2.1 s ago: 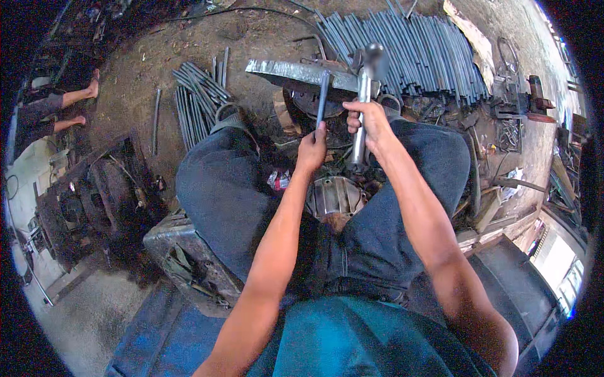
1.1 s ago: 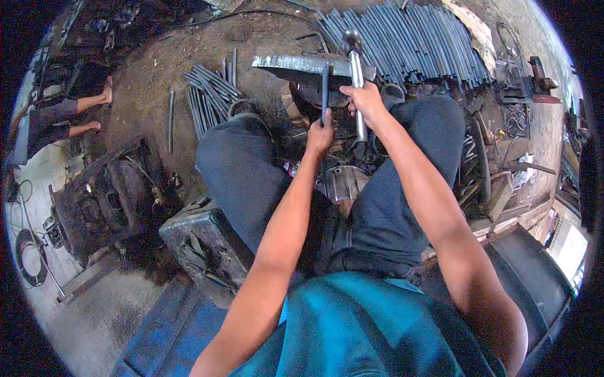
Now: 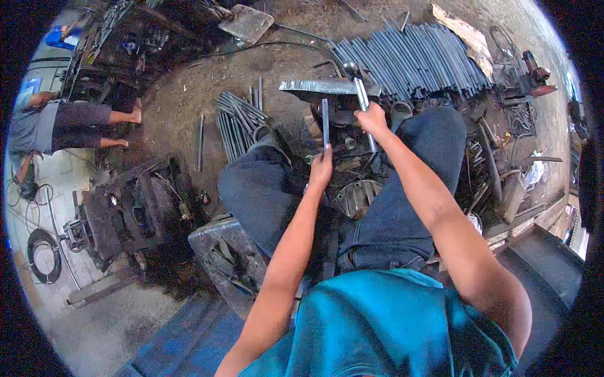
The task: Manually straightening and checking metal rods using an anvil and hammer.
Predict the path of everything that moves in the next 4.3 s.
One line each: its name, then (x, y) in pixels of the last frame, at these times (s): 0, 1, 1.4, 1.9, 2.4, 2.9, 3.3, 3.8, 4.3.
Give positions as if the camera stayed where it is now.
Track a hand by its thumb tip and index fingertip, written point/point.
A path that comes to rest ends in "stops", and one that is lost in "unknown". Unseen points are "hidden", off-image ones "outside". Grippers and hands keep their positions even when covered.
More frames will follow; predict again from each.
ball-peen hammer with steel handle: (362, 97) (371, 98) (370, 94) (382, 101) (379, 96) (385, 93) (413, 12) (369, 87) outside
gray metal rod: (326, 132) (350, 135) (340, 123) (360, 127) (356, 120) (359, 120) (365, 116) (368, 116) (369, 112)
left hand: (328, 145)/(328, 157) (358, 142)/(348, 149) (348, 128)/(339, 126) (369, 130)/(370, 137) (362, 126)/(360, 132) (367, 128)/(366, 139) (371, 126)/(371, 141) stops
right hand: (359, 113)/(365, 112) (369, 112)/(372, 109) (368, 110)/(373, 103) (373, 113)/(383, 110) (371, 108)/(385, 105) (376, 105)/(383, 106) (390, 19)/(402, 32) (374, 106)/(375, 93) outside

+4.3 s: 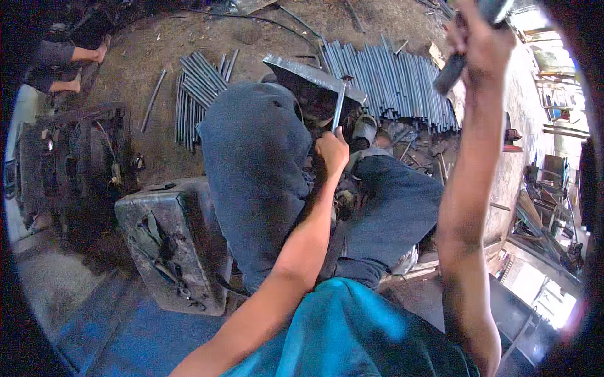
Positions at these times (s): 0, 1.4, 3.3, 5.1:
ball-peen hammer with steel handle: (491, 14) (365, 98) (515, 7) hidden
gray metal rod: (337, 115) (334, 113) (327, 109) (321, 114)
left hand: (339, 126)/(335, 141) (331, 124)/(326, 136) (329, 121)/(325, 133) (330, 124)/(328, 140)
right hand: outside/(463, 17) (348, 110)/(357, 114) outside unknown

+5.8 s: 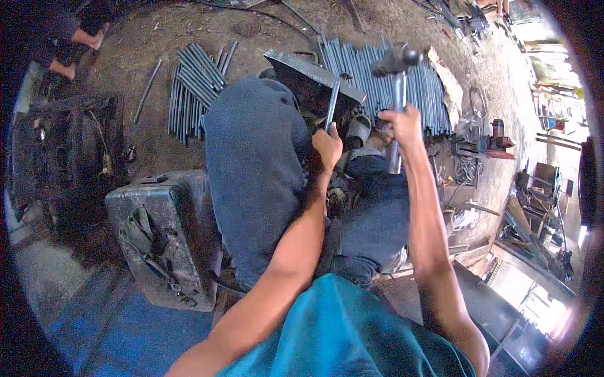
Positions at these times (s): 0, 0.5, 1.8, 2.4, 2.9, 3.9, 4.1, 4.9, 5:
ball-peen hammer with steel handle: (399, 96) (535, 49) (348, 108) (344, 99) (339, 106) stops
gray metal rod: (331, 111) (329, 107) (327, 105) (332, 104) (334, 114) (327, 109) (325, 108) (322, 113) (319, 113)
left hand: (333, 122)/(327, 135) (328, 118)/(328, 134) (335, 120)/(333, 130) (337, 118)/(332, 133) (335, 118)/(334, 139) (323, 114)/(331, 126) (321, 113)/(328, 126) (322, 124)/(323, 134) (318, 126)/(319, 134)
right hand: (381, 113)/(389, 111) (452, 26)/(448, 22) (332, 114)/(337, 123) (333, 109)/(334, 114) (330, 121)/(335, 121) (331, 126)/(335, 126) (331, 128)/(333, 129) (329, 134)/(333, 131) (329, 134)/(343, 128)

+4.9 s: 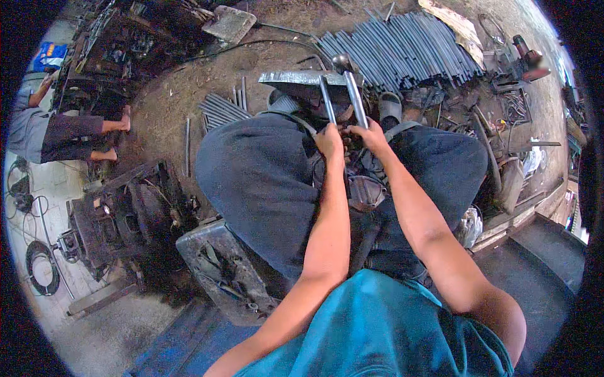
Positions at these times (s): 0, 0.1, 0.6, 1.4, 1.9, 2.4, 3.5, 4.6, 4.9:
ball-peen hammer with steel handle: (355, 97) (350, 98) (349, 92) (355, 90) (360, 63) outside outside (361, 69) (361, 84)
left hand: (334, 122)/(340, 130) (333, 125)/(337, 131) (335, 122)/(337, 126) (331, 116)/(353, 136) (343, 118)/(353, 138) (343, 119)/(353, 139) (351, 115)/(356, 135) (345, 116)/(348, 135) (347, 114)/(352, 131)
right hand: (351, 127)/(356, 122) (350, 127)/(364, 115) (346, 117)/(361, 101) (346, 106)/(350, 110) (349, 82)/(357, 87) outside outside unknown

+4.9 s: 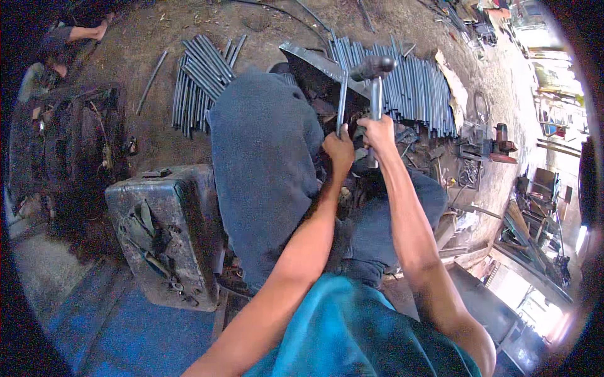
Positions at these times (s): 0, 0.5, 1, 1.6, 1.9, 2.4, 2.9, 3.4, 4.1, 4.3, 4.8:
ball-peen hammer with steel handle: (377, 100) (519, 59) (365, 91) (470, 42) (527, 25) (359, 93) stops
gray metal rod: (342, 109) (336, 114) (339, 112) (342, 111) (343, 110) (341, 119) (325, 113) (330, 113) (330, 117) stops
left hand: (347, 118)/(340, 135) (340, 128)/(334, 142) (340, 123)/(334, 136) (336, 128)/(336, 137) (334, 131)/(332, 139) (339, 133)/(333, 143) (321, 131)/(318, 142) (326, 129)/(322, 139) (331, 133)/(326, 136) stops
right hand: (362, 118)/(365, 124) (502, 32)/(503, 39) (363, 103)/(367, 102) unknown

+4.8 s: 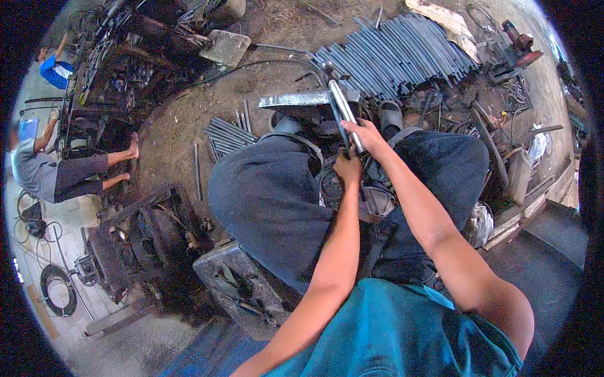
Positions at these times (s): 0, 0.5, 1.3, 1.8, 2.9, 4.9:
ball-peen hammer with steel handle: (341, 102) (336, 102) (336, 103) (329, 101) (343, 30) outside
gray metal rod: (343, 134) (342, 137) (332, 131) (331, 130) (338, 127) (337, 124)
left hand: (350, 147)/(347, 152) (352, 145)/(348, 153) (336, 143)/(332, 147) (339, 141)/(345, 146) (345, 139)/(354, 151) (345, 139)/(351, 150)
right hand: (341, 124)/(344, 129) (340, 122)/(343, 128) (340, 129)/(350, 118) (338, 121)/(342, 115) (321, 55)/(334, 57) outside

